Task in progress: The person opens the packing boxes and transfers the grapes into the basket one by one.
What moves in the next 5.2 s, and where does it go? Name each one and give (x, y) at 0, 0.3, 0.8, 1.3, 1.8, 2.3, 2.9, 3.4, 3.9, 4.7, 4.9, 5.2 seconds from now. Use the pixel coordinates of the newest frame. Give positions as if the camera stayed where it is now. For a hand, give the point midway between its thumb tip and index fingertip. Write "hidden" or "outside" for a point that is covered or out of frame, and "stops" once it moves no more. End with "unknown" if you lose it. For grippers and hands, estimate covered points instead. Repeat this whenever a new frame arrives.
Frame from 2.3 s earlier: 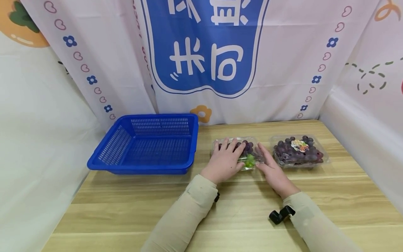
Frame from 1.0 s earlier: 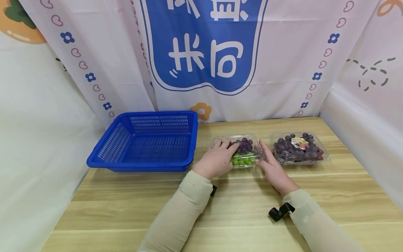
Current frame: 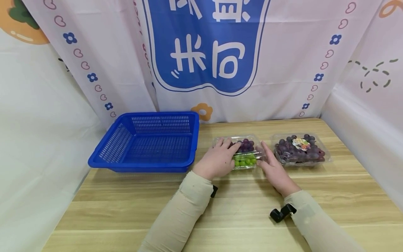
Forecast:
bunch of dark red grapes: (239, 147) (239, 147) (239, 147) (239, 147) (239, 147) (239, 147) (239, 146) (237, 147) (240, 145) (242, 144) (241, 143) (238, 136)
left hand: (231, 151) (232, 146) (234, 136) (235, 140) (235, 145) (237, 148) (239, 145) (241, 146) (238, 141) (239, 145) (239, 143) (235, 135)

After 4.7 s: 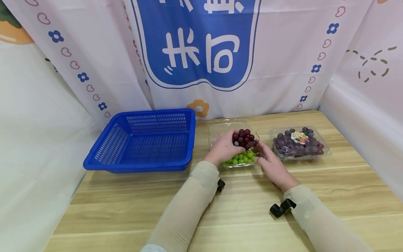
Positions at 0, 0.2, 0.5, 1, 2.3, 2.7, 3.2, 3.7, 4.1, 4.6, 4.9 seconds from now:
bunch of dark red grapes: (239, 140) (239, 139) (235, 132) (230, 128) (183, 100) (167, 112) (174, 128) (178, 138) (177, 142) stops
left hand: (237, 141) (236, 139) (232, 132) (226, 122) (175, 84) (159, 98) (168, 119) (171, 128) stops

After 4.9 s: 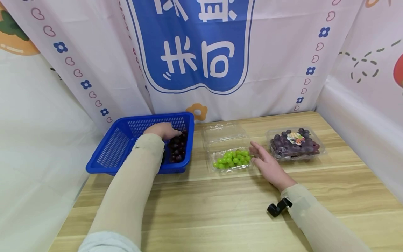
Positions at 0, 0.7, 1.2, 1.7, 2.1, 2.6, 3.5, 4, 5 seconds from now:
bunch of green grapes: (233, 160) (233, 160) (233, 160) (233, 160) (236, 160) (237, 159) (238, 158) (239, 157) (231, 133)
left hand: (171, 131) (197, 123) (219, 138) (232, 151) (234, 157) (236, 157) (238, 157) (240, 157) (231, 134)

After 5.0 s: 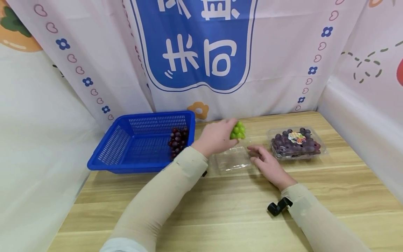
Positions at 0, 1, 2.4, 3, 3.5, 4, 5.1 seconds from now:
clear plastic clamshell box: (229, 147) hidden (228, 147) (228, 147) (228, 141) stops
bunch of green grapes: (232, 132) (169, 114) (164, 148) stops
left hand: (233, 133) (171, 106) (160, 138) (160, 124) (183, 115) (219, 125) (297, 147)

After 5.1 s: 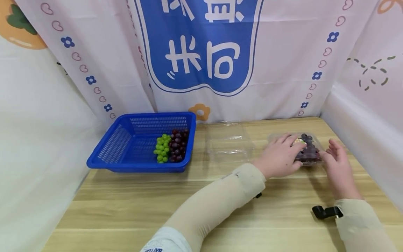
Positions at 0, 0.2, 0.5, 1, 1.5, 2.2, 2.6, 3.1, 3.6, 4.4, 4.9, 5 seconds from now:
right hand: (321, 143) (316, 145) (311, 149) (309, 150) (310, 149) (309, 148) (309, 148) (309, 148) (316, 148) (312, 149) stops

